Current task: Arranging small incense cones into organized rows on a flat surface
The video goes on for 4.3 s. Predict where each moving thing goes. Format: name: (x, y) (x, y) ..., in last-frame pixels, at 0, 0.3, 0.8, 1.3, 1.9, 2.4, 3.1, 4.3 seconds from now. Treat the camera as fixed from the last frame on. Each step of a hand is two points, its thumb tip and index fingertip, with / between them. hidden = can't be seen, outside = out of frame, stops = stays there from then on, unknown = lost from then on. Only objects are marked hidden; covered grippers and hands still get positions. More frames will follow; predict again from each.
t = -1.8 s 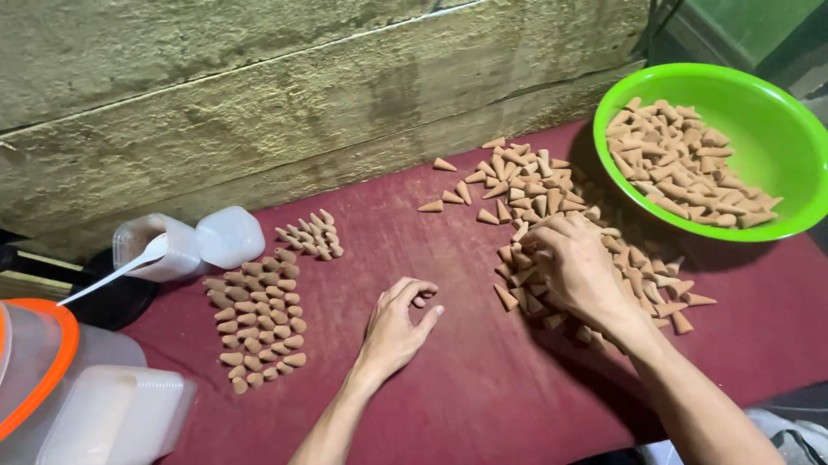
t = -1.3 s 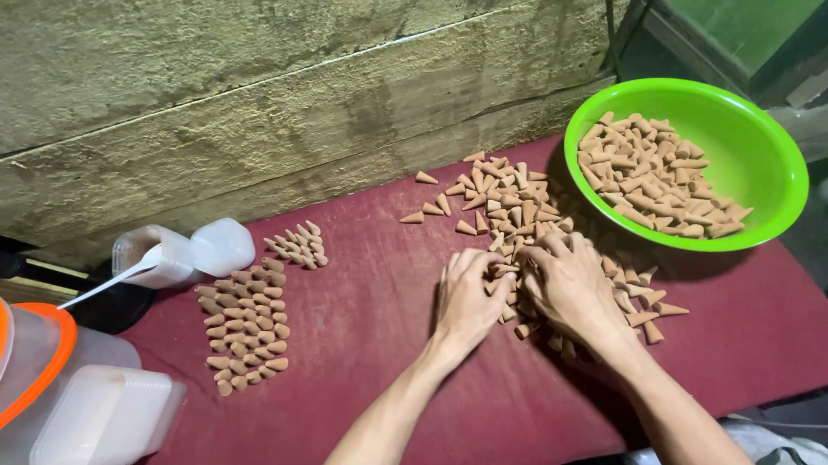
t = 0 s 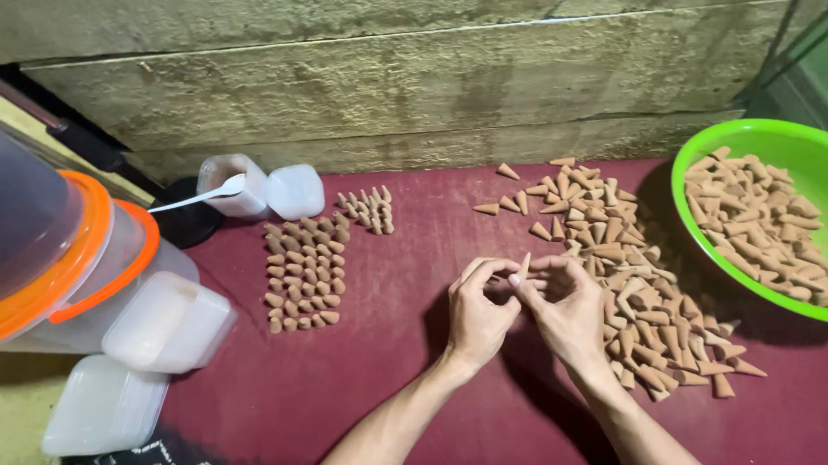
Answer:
small brown incense cone: (524, 266) (449, 250) (388, 236) stops
left hand: (520, 285)/(520, 270) (445, 278)/(442, 249) (398, 272)/(383, 243) (399, 275)/(383, 243) (403, 277)/(384, 242) (401, 279)/(382, 240) (460, 308)/(445, 277) (617, 295)/(613, 291)
right hand: (509, 279)/(528, 261) (443, 262)/(450, 241) (386, 245)/(387, 232) (385, 242)/(389, 230) (385, 241)/(390, 230) (384, 248)/(390, 228) (505, 268)/(503, 243) (638, 309)/(653, 289)

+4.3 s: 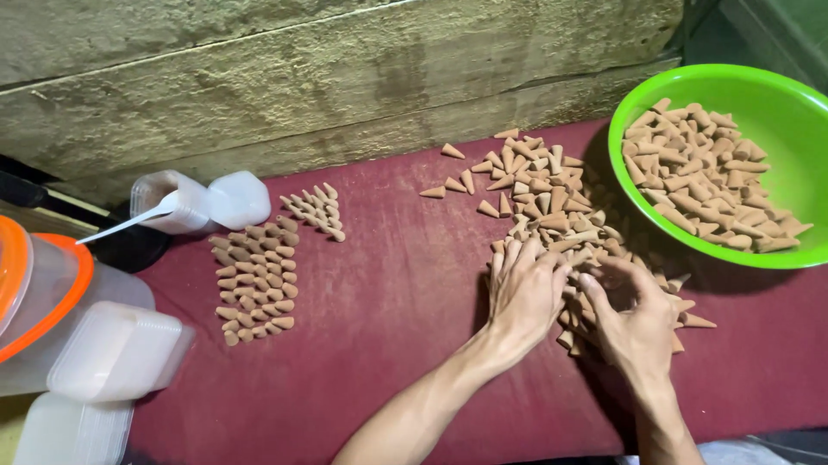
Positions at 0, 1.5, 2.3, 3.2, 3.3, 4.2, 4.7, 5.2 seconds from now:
left hand: (563, 268)/(562, 263) (350, 279)/(333, 248) (350, 281)/(329, 248) (350, 282)/(327, 246) (352, 283)/(330, 248) (350, 285)/(321, 248) (393, 293)/(390, 280) (468, 307)/(465, 278)
right hand: (585, 279)/(600, 257) (332, 254)/(335, 241) (330, 258)/(333, 243) (328, 258)/(339, 242) (329, 258)/(339, 243) (334, 265)/(342, 238) (441, 264)/(434, 246) (542, 265)/(545, 258)

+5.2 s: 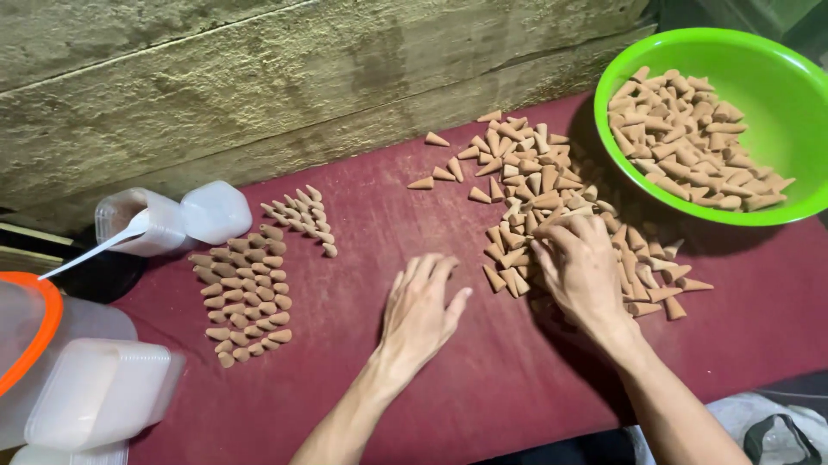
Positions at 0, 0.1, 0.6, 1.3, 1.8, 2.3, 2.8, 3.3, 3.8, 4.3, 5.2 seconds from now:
small brown incense cone: hidden hidden hidden (392, 275) (331, 262) stops
left hand: (465, 298)/(459, 269) (501, 284)/(496, 255) (521, 259)/(525, 226) (381, 292)/(378, 272) (325, 289)/(311, 266) (324, 287)/(311, 266) (330, 288)/(312, 263) (330, 292)/(310, 263) (385, 302)/(381, 299) (454, 311)/(450, 294) (428, 330)/(428, 316)
right hand: (534, 247)/(536, 239) (532, 246)/(538, 240) (533, 247)/(536, 242) (388, 285)/(381, 264) (319, 274)/(315, 259) (320, 269)/(313, 260) (319, 267)/(316, 256) (322, 274)/(324, 253) (390, 282)/(386, 271) (510, 296)/(517, 288) (441, 344)/(437, 330)

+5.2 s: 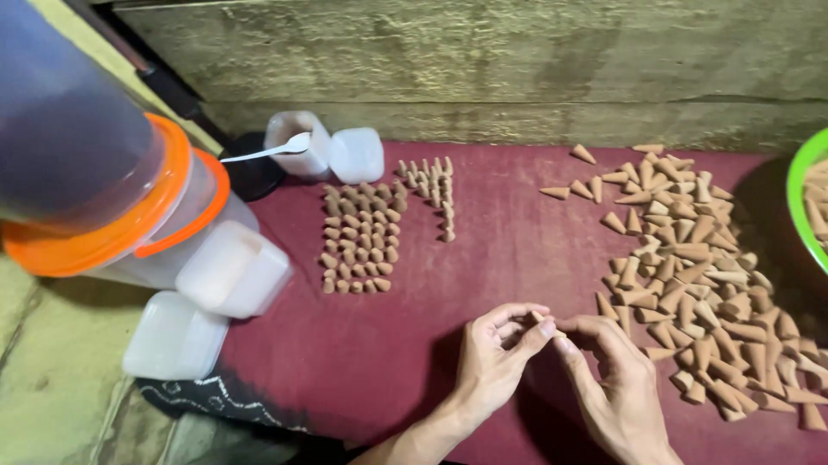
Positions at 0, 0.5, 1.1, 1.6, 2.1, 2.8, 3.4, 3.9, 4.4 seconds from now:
small brown incense cone: (543, 322) (454, 278) (450, 244) stops
left hand: (551, 325)/(549, 313) (455, 282)/(449, 274) (449, 256)/(438, 246) (443, 259)/(437, 248) (446, 262)/(440, 248) (475, 319)/(458, 282) (638, 284)/(634, 251) (628, 266)/(626, 261) (667, 257)/(665, 245)
right hand: (560, 343)/(557, 329) (453, 288)/(457, 275) (438, 252)/(445, 239) (440, 253)/(448, 240) (436, 255)/(450, 240) (490, 298)/(492, 284) (640, 297)/(644, 282) (639, 284)/(640, 262) (654, 275)/(679, 256)

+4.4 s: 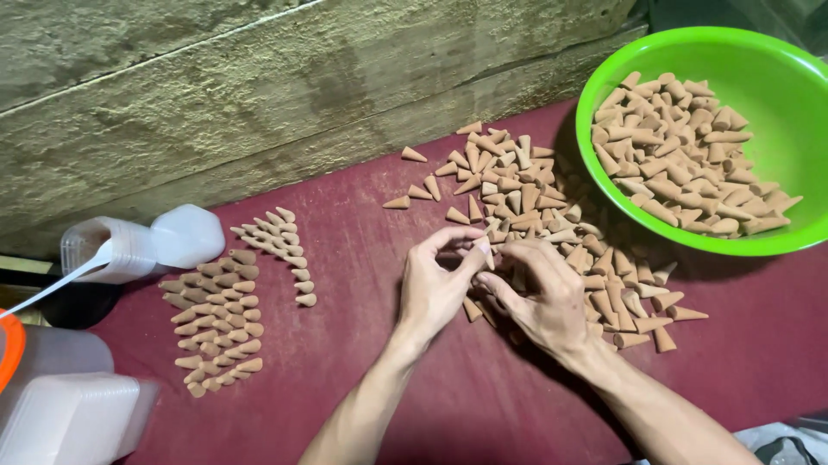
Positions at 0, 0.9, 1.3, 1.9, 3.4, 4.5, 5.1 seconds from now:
small brown incense cone: (489, 257) (439, 343) (354, 330) (305, 314) stops
left hand: (491, 252)/(489, 238) (418, 361)/(424, 349) (332, 354)/(328, 344) (311, 354)/(291, 318) (314, 349)/(282, 313) (493, 269)/(486, 247) (537, 253)/(540, 238)
right hand: (486, 272)/(498, 249) (430, 361)/(439, 345) (345, 342)/(352, 324) (288, 334)/(288, 317) (295, 332)/(308, 310) (548, 238)/(547, 216) (552, 256)/(545, 243)

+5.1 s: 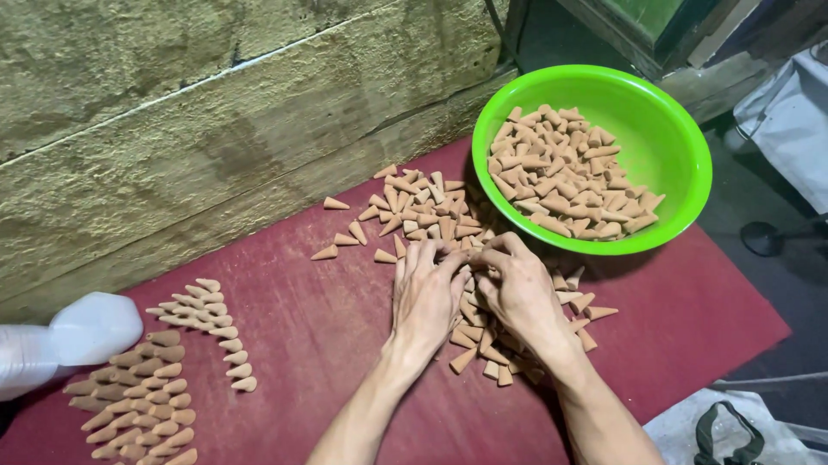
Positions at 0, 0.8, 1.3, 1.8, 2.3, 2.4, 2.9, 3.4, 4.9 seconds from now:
small brown incense cone: hidden (426, 301) (387, 339) (376, 355) (350, 378) (338, 390) (227, 439) (217, 421) (208, 434)
left hand: (466, 278)/(465, 263) (431, 307)/(427, 286) (393, 344)/(387, 338) (398, 399)/(384, 360) (389, 431)/(351, 371) (379, 435)/(344, 379) outside/(236, 434) (268, 450)/(231, 411) (299, 426)/(288, 423)
right hand: (480, 278)/(471, 267) (425, 327)/(427, 290) (397, 353)/(386, 332) (397, 355)/(393, 340) (373, 376)/(362, 341) (363, 386)/(349, 363) (253, 435)/(254, 416) (240, 420)/(244, 399) (338, 345)/(345, 332)

